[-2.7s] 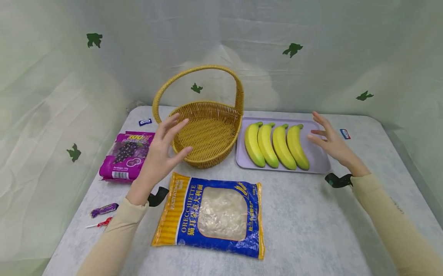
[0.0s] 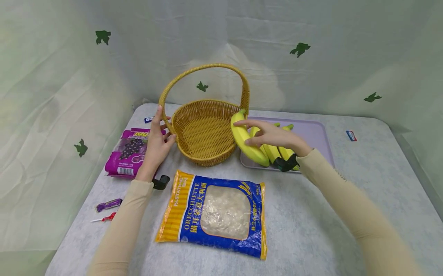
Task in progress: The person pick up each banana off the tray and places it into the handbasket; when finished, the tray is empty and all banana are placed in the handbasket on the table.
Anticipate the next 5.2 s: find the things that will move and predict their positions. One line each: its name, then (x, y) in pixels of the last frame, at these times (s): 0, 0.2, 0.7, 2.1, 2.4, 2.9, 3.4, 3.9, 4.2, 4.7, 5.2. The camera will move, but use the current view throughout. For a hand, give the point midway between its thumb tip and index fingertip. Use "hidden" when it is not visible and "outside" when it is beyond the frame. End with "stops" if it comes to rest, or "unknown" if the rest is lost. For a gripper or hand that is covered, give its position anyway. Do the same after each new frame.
yellow banana: (243, 139) (230, 136) (203, 131) (192, 141) stops
yellow banana: (285, 149) (285, 149) (285, 149) (285, 149) (285, 149) (285, 149) (285, 149) (285, 149) (285, 146) (285, 145) (279, 142)
right hand: (233, 133) (220, 130) (193, 123) (187, 134) (202, 125) (252, 121) (286, 129) (283, 139) (276, 141) (277, 139) (271, 135)

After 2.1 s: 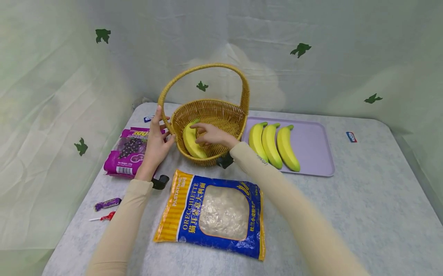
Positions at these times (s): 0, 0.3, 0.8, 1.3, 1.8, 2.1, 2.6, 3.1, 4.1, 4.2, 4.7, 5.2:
yellow banana: (285, 149) (285, 149) (285, 149) (285, 149) (285, 149) (285, 147) (284, 146) (279, 143) (219, 133) (214, 131) (207, 131) (203, 137)
right hand: (187, 134) (202, 125) (251, 122) (286, 130) (283, 140) (276, 142) (276, 139) (271, 136) (209, 125) (205, 123) (197, 123) (193, 134)

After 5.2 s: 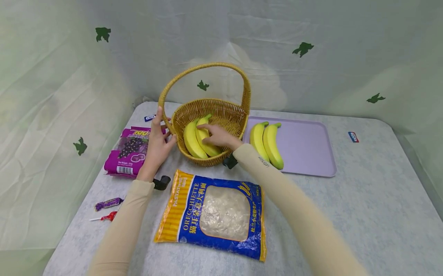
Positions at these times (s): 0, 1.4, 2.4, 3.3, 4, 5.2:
yellow banana: (271, 146) (271, 146) (271, 146) (271, 144) (251, 141) (215, 127)
right hand: (194, 134) (247, 127) (267, 141) (262, 137) (243, 136) (204, 122)

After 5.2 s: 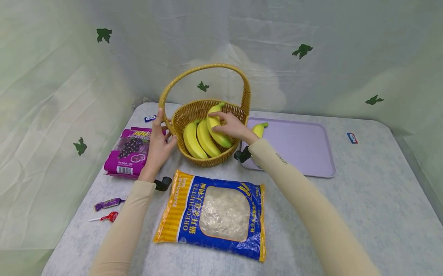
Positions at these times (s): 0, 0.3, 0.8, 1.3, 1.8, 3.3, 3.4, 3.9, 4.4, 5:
yellow banana: (258, 132) (258, 132) (258, 132) (258, 132) (258, 132) (256, 144) (256, 144) (258, 143) (249, 137) (232, 130)
right hand: (204, 122) (204, 127) (204, 133) (211, 124) (237, 122) (247, 139) (247, 139) (251, 137) (242, 133) (221, 127)

